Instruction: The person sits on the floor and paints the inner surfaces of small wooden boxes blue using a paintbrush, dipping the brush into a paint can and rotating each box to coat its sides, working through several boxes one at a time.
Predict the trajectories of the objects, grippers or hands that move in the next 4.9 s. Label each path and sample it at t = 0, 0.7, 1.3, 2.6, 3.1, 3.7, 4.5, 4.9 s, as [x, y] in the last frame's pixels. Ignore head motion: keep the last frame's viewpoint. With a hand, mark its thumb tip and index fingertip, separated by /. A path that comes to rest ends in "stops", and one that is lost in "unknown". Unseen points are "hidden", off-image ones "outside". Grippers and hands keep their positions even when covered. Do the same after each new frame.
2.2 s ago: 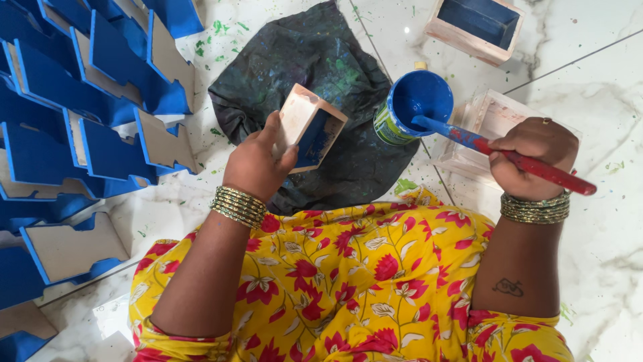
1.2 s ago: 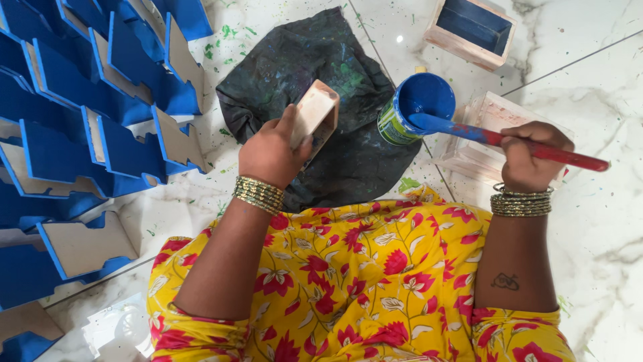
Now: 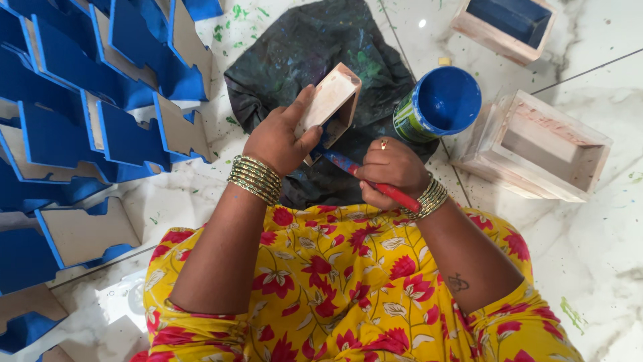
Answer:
red-handled paintbrush: [368, 178] [366, 184] [363, 175] [365, 177] [354, 182] stops
left hand: [319, 132]/[308, 83] [314, 144]/[303, 92] [313, 141]/[303, 91] [318, 138]/[307, 89] [319, 133]/[306, 85] [321, 136]/[309, 89] stops
right hand: [365, 182]/[359, 176] [359, 193]/[353, 175] [357, 179]/[358, 167] [361, 194]/[359, 178] [351, 197]/[349, 179] [349, 198]/[347, 179] [354, 194]/[352, 176] [354, 198]/[351, 181]

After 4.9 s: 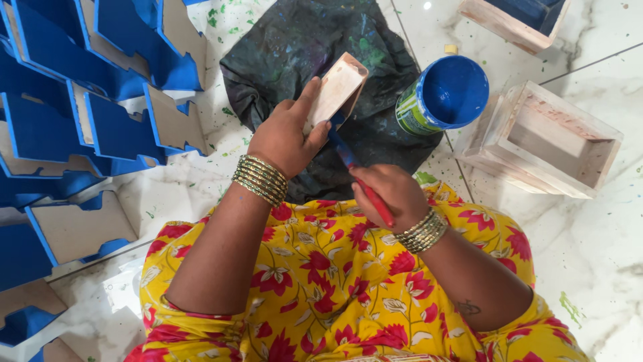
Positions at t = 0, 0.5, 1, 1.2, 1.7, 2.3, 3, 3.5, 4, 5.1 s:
red-handled paintbrush: [360, 175] [368, 179] [386, 163] [377, 162] [380, 167] [375, 172] [376, 172] [382, 175] [371, 173] [373, 172]
right hand: [355, 191]/[352, 173] [362, 186]/[359, 172] [384, 165]/[380, 156] [376, 163]/[372, 156] [376, 167]/[375, 157] [376, 172]/[375, 164] [377, 174]/[375, 165] [374, 176]/[371, 169] [370, 177]/[368, 170] [368, 173]/[365, 165]

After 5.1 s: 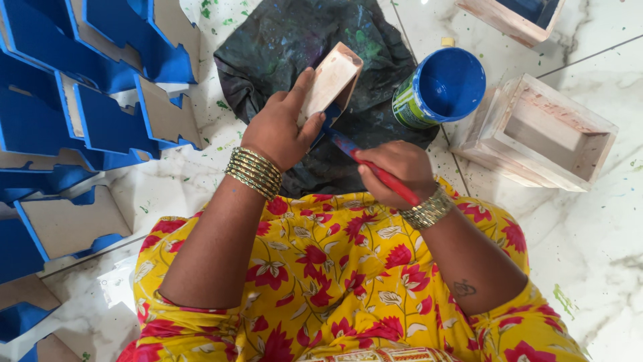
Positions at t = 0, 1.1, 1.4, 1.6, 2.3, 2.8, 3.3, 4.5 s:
red-handled paintbrush: [370, 166] [379, 157] [383, 153] [376, 149] [382, 151] [456, 186] [480, 105] [531, 124]
right hand: [364, 167]/[362, 159] [371, 157]/[370, 149] [373, 153]/[372, 146] [373, 152]/[372, 144] [376, 151]/[376, 143] [446, 181]/[447, 171] [476, 98]/[476, 97] [532, 123]/[523, 121]

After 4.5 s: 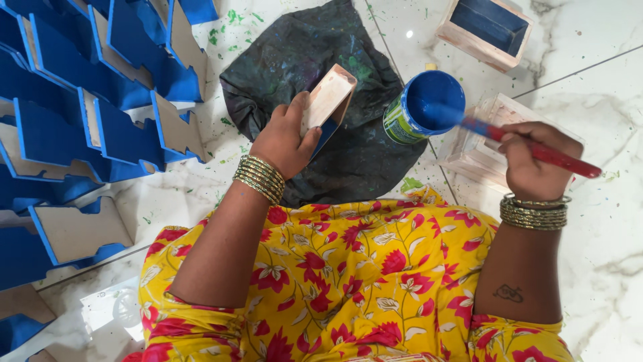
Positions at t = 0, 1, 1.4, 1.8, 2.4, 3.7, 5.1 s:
red-handled paintbrush: [510, 140] [402, 168] [380, 169] [379, 163] [372, 165] [368, 181] [384, 167]
left hand: [317, 131]/[303, 90] [319, 129]/[304, 89] [321, 129]/[306, 89] [321, 130]/[306, 89] [323, 131]/[308, 90] [320, 130]/[305, 89] [306, 152]/[298, 90]
right hand: [511, 138]/[503, 137] [400, 172]/[397, 164] [379, 171]/[376, 165] [373, 166]/[371, 157] [367, 170]/[366, 158] [364, 188]/[358, 178] [380, 173]/[377, 162]

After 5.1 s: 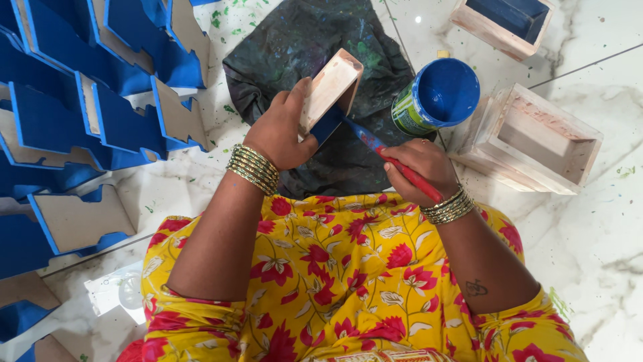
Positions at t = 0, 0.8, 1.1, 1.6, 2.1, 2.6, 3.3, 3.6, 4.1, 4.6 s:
small wooden box with blue interior: [331, 98] [335, 97] [336, 98] [321, 92] [303, 85] [280, 71] [289, 95] [291, 101] stops
red-handled paintbrush: [391, 158] [380, 165] [386, 171] [429, 149] [436, 131] [456, 116] [466, 130] [461, 124] [453, 119] [495, 140]
left hand: [310, 142]/[304, 76] [317, 144]/[308, 77] [318, 145]/[310, 78] [300, 131]/[273, 69] [314, 124]/[294, 88] [277, 78]/[274, 69] [275, 98]/[267, 98] [278, 102]/[262, 92] [274, 139]/[256, 100] [275, 140]/[256, 119]
right hand: [386, 165]/[383, 153] [375, 168]/[372, 158] [379, 172]/[375, 163] [445, 152]/[437, 144] [470, 140]/[459, 129] [499, 131]/[489, 119] [468, 129]/[468, 125] [459, 120]/[460, 116] [448, 113]/[449, 111] [504, 141]/[502, 136]

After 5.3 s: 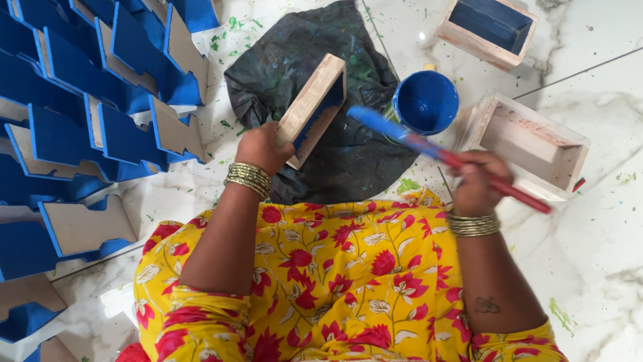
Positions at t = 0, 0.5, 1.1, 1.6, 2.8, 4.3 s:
small wooden box with blue interior: [311, 111] [317, 116] [321, 116] [325, 116] [329, 115] [325, 111]
red-handled paintbrush: [448, 158] [355, 171] [350, 179] [356, 179] [356, 174] [363, 180]
left hand: [291, 145]/[279, 132] [286, 152]/[282, 122] [290, 153]/[285, 122] [294, 151]/[291, 124] [299, 152]/[294, 126] [296, 143]/[286, 114]
right hand: [471, 163]/[465, 158] [357, 173]/[357, 168] [349, 183]/[346, 178] [353, 184]/[350, 179] [356, 180]/[354, 174] [363, 184]/[359, 178]

